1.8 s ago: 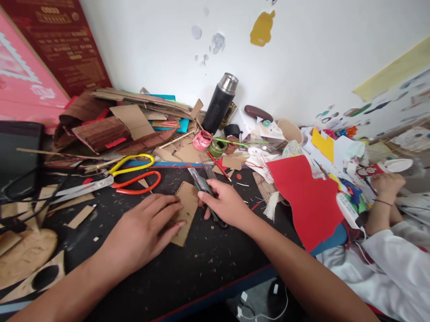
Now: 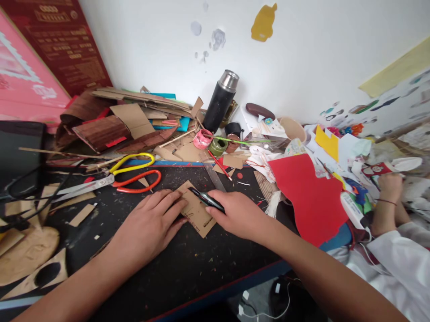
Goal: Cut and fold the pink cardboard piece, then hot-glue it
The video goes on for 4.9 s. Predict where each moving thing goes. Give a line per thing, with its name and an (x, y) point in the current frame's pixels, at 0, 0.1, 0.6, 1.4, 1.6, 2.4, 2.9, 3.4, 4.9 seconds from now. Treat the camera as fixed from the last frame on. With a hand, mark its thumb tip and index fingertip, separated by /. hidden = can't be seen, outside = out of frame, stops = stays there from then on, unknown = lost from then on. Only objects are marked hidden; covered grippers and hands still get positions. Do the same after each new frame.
dark green utility knife: (210, 201) (209, 201) (207, 199) (203, 197) (202, 197) (203, 197) (203, 199) (200, 198) (206, 208)
right hand: (208, 209)/(208, 204) (208, 209)/(208, 204) (205, 206)/(207, 201) (205, 205)/(207, 199) (206, 205)/(207, 197) (211, 207)/(209, 201) (212, 209)/(209, 203) (206, 207)/(205, 200) (197, 211)/(202, 213)

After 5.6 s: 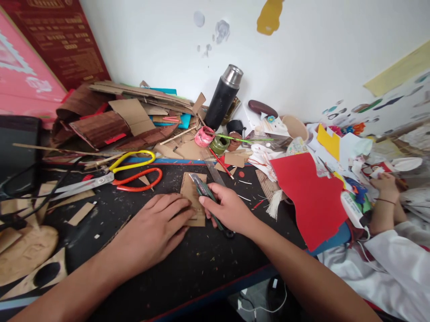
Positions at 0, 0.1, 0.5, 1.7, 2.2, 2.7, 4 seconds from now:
pink and brown cardboard piece: (193, 199) (193, 194) (194, 193) (171, 187) (173, 187) (177, 187) (176, 188)
dark green utility knife: (210, 201) (210, 201) (218, 188) (213, 197) (209, 185) (211, 195) (213, 211)
left hand: (185, 224)/(196, 211) (178, 218)/(192, 209) (194, 232)/(199, 206) (168, 211)/(190, 201) (163, 213)/(189, 205) (168, 210)/(187, 205) (186, 218)/(187, 205)
right hand: (200, 198)/(203, 200) (199, 199)/(201, 201) (207, 184)/(210, 186) (208, 205)/(212, 206) (202, 191)/(208, 193) (205, 202)/(213, 206) (215, 219)/(215, 213)

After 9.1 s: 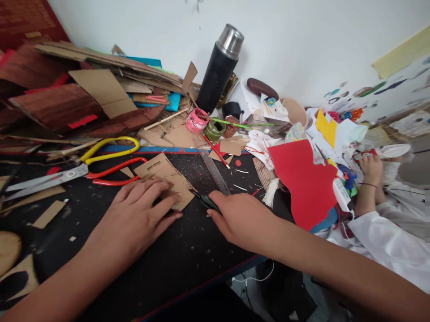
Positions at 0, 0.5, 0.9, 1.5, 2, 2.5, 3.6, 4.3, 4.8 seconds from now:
pink and brown cardboard piece: (167, 178) (167, 179) (166, 179) (167, 179) (166, 179) (167, 179) (122, 184) (157, 206) (149, 196)
dark green utility knife: (208, 202) (205, 203) (202, 203) (206, 203) (210, 205) (208, 206) (189, 184) (203, 181) (226, 188)
left hand: (176, 210)/(178, 198) (177, 211)/(178, 199) (176, 211)/(179, 200) (176, 211)/(178, 199) (177, 211)/(179, 199) (179, 214)/(179, 198) (55, 157)/(82, 188) (137, 172)/(133, 201) (108, 161)/(124, 184)
right hand: (211, 211)/(214, 205) (210, 212)/(213, 207) (213, 213)/(211, 208) (210, 212)/(213, 208) (213, 214)/(216, 210) (210, 215)/(213, 210) (190, 189)/(190, 175) (185, 185)/(182, 180) (149, 183)/(158, 187)

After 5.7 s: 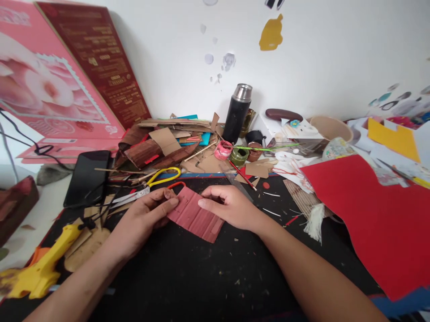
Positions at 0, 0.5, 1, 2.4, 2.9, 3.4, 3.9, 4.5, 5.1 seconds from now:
pink and brown cardboard piece: (196, 214) (180, 172) (192, 180) (192, 185) (183, 184) (195, 183) stops
left hand: (179, 199)/(175, 206) (171, 190)/(166, 185) (187, 205)/(185, 200) (188, 209)/(188, 202) (178, 197)/(176, 194) (192, 208)/(191, 208) (193, 203)/(185, 204) (192, 203)/(184, 205) (195, 206)/(188, 207)
right hand: (197, 202)/(198, 207) (212, 179)/(202, 188) (197, 195)/(199, 202) (194, 197)/(198, 206) (193, 199)/(196, 206) (191, 204)/(196, 204) (191, 208)/(195, 206) (189, 211)/(193, 205) (191, 206)/(195, 206)

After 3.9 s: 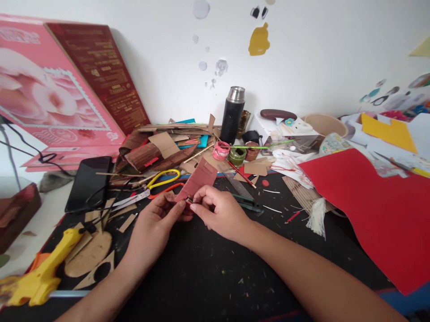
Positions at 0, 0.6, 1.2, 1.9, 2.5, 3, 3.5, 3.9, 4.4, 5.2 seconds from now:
pink and brown cardboard piece: (198, 181) (197, 180) (196, 182) (193, 180) (180, 169) (181, 177) (183, 184) stops
left hand: (192, 199)/(185, 203) (191, 200)/(184, 204) (194, 202)/(188, 205) (185, 196)/(179, 200) (178, 193)/(175, 188) (181, 196)/(167, 186) (192, 208)/(193, 206) (191, 206)/(188, 209) (190, 201)/(187, 205) (191, 203)/(190, 204)
right hand: (191, 206)/(195, 205) (189, 210)/(193, 204) (191, 205)/(195, 204) (190, 212)/(187, 202) (195, 194)/(193, 193) (200, 190)/(200, 197) (198, 200)/(200, 206) (195, 202)/(199, 209) (192, 204)/(195, 208) (193, 199)/(195, 203)

